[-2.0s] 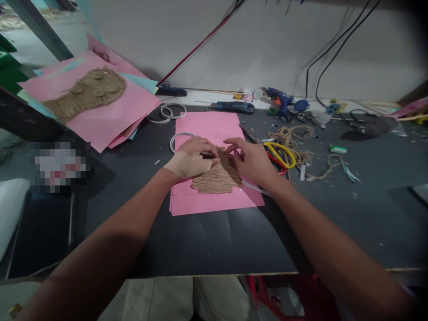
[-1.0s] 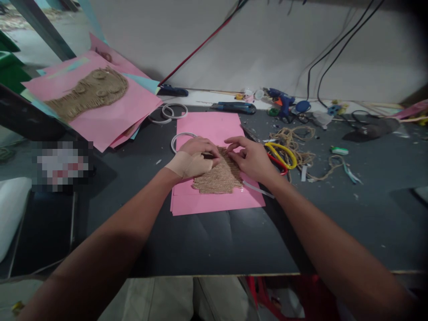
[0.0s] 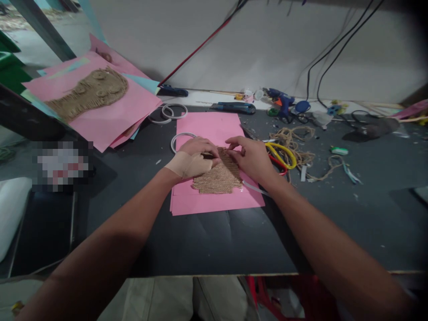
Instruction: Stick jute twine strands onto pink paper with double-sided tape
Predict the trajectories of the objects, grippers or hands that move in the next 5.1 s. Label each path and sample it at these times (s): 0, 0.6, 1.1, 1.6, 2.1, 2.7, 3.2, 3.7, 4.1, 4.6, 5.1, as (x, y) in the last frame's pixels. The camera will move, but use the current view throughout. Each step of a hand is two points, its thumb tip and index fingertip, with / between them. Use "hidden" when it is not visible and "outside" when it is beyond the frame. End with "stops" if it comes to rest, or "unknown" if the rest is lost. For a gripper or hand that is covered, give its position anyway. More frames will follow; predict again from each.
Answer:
pink paper sheet with jute twine strands: (213, 161) (213, 161) (213, 161) (213, 161) (213, 161) (210, 161) (207, 155) (205, 161) stops
white tape backing strip: (254, 188) (254, 188) (254, 188) (254, 188) (254, 188) (254, 188) (254, 188) (235, 201) (237, 205) (298, 212) (294, 215)
left hand: (217, 159)/(218, 162) (218, 160)/(219, 162) (217, 160)/(219, 162) (217, 159)/(219, 163) (211, 156)/(213, 159) (207, 154)/(209, 156) (209, 152)/(210, 155) (213, 155)/(212, 159) stops
right hand: (229, 151)/(225, 145) (228, 152)/(232, 151) (229, 151)/(231, 151) (232, 152)/(231, 151) (248, 147)/(244, 143) (244, 144)/(247, 140) (236, 154)/(241, 143) (225, 194)/(228, 186) (219, 203)/(218, 194) (279, 221)/(273, 212) (315, 210)/(294, 208)

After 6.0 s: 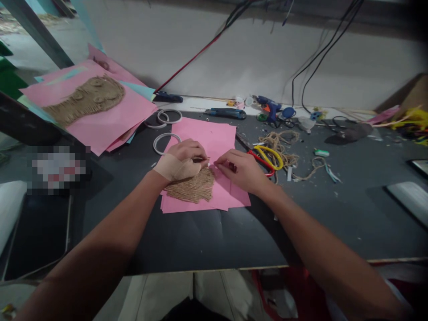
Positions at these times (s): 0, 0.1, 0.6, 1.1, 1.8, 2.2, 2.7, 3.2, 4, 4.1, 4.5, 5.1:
right hand: (219, 166)/(217, 167) (218, 165)/(216, 166) (211, 164)/(210, 163) (211, 163)/(206, 163) (210, 162)/(204, 163) (210, 162)/(204, 163) (210, 162)/(204, 162) (210, 164)/(204, 163) (211, 163)/(209, 165) (210, 163)/(209, 165) (212, 164)/(211, 164) (211, 164)/(208, 168)

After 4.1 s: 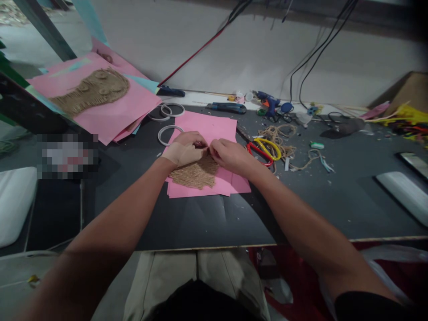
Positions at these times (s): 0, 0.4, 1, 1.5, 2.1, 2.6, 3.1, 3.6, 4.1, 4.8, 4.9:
right hand: (213, 153)/(211, 155) (214, 154)/(213, 153) (213, 153)/(211, 158) (214, 154)/(211, 156) (213, 154)/(210, 156) (213, 154)/(211, 155) (213, 152)/(211, 152) (214, 153)/(214, 155) (213, 153)/(213, 155) (221, 154)/(212, 158) (223, 154)/(211, 159)

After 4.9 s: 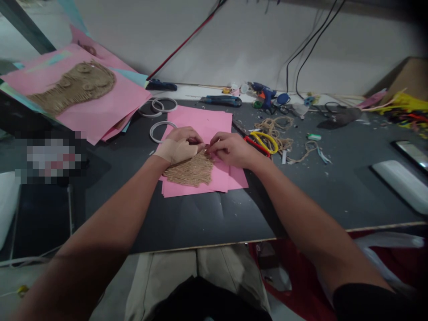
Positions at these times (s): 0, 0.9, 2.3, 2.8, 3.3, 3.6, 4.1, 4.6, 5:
right hand: (219, 150)/(206, 156) (215, 150)/(205, 154) (208, 149)/(205, 150) (208, 150)/(206, 150) (212, 151)/(204, 149) stops

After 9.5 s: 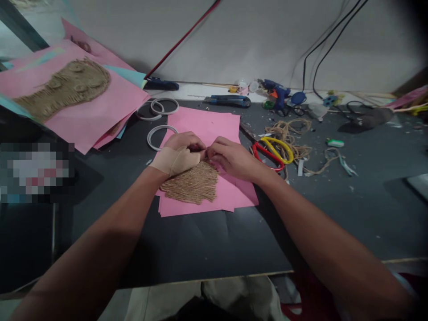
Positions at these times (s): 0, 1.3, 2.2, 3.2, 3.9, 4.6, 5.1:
left hand: (203, 152)/(205, 152) (211, 157)/(207, 153) (208, 154)/(206, 154) stops
right hand: (214, 157)/(212, 161) (221, 147)/(222, 141) (220, 144)/(219, 142) (215, 148)/(218, 149) (215, 152)/(221, 151) (220, 158)/(216, 158) (222, 162)/(211, 165)

